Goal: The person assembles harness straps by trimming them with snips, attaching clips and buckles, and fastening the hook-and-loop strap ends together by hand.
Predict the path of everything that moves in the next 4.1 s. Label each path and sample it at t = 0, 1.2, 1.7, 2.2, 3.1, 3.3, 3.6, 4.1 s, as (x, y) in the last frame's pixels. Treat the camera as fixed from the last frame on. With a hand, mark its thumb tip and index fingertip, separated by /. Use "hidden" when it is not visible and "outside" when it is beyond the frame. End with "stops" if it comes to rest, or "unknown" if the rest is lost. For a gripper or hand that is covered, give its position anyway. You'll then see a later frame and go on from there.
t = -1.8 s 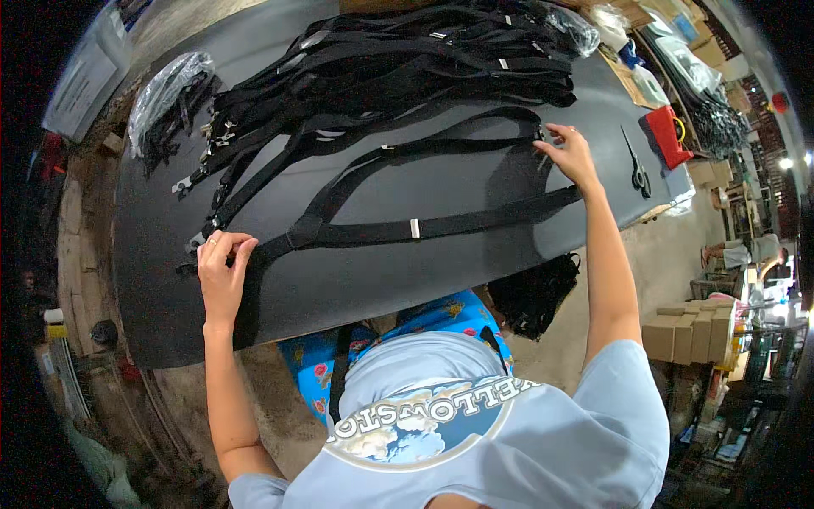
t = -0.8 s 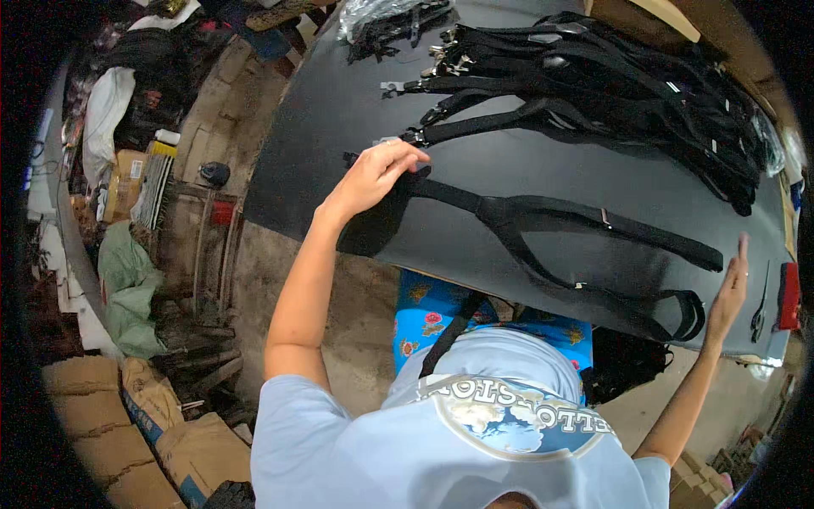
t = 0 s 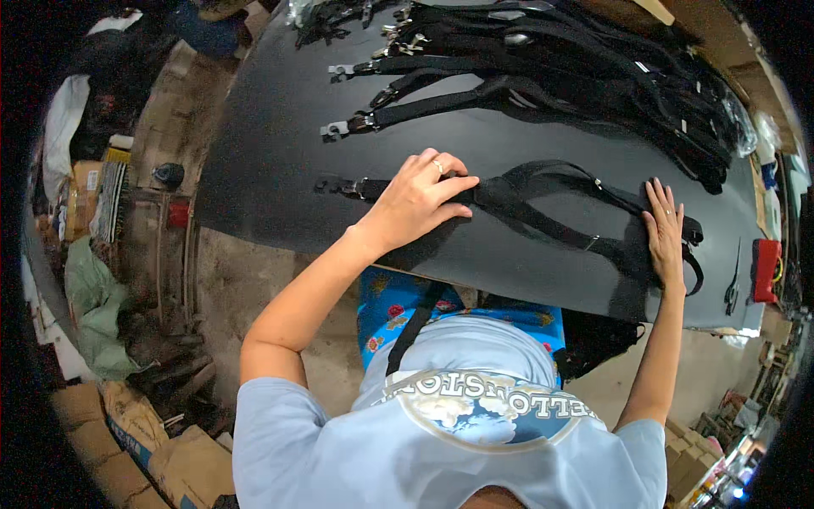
black Y-shaped suspender strap: (496, 195) (511, 166) (515, 161) (520, 164) (519, 172) (512, 177) stops
left hand: (461, 214)/(472, 180) (479, 187)/(488, 168) (491, 182)/(495, 169) (496, 189)/(501, 175) (496, 195)/(500, 182) (488, 203)/(495, 189) stops
right hand: (648, 213)/(649, 185) (557, 193)/(545, 159) (536, 195)/(541, 157) (522, 188)/(518, 195) (514, 185)/(508, 200) (505, 198)/(506, 208) (500, 204)/(502, 208) (503, 205)/(504, 209)

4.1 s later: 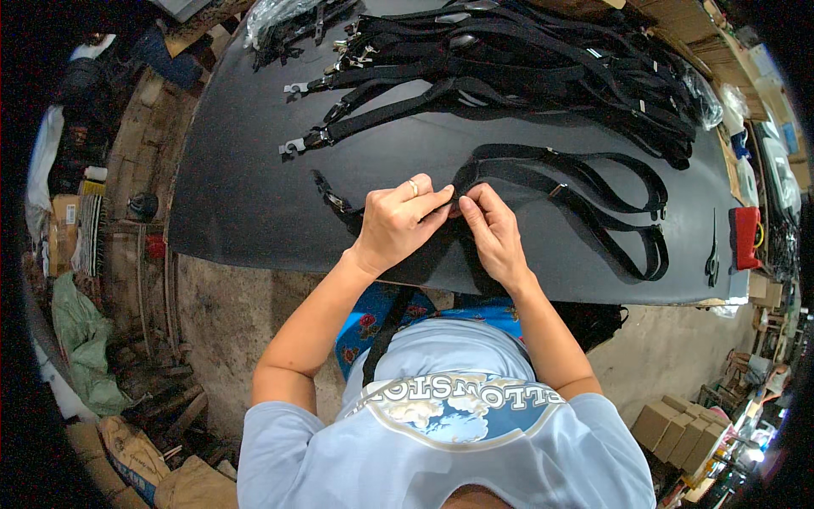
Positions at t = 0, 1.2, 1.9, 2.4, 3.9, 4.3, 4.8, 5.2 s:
black Y-shaped suspender strap: (466, 176) (468, 178) (473, 179) (474, 179) (470, 177) (470, 176) (461, 189) (456, 189)
right hand: (461, 203)/(463, 207) (469, 201)/(467, 209) (469, 207)/(472, 221) (486, 204)/(478, 209) (475, 196)/(469, 205) (476, 196)/(469, 205) (510, 184)/(513, 169) (476, 214)/(481, 196)

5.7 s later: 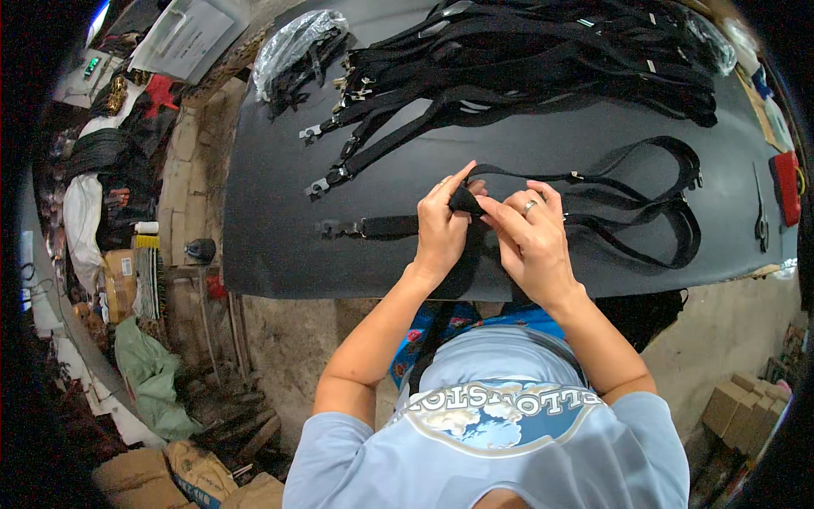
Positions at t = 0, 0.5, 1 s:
left hand: (464, 199)/(474, 162) (464, 200)/(475, 156) (460, 216)/(478, 174)

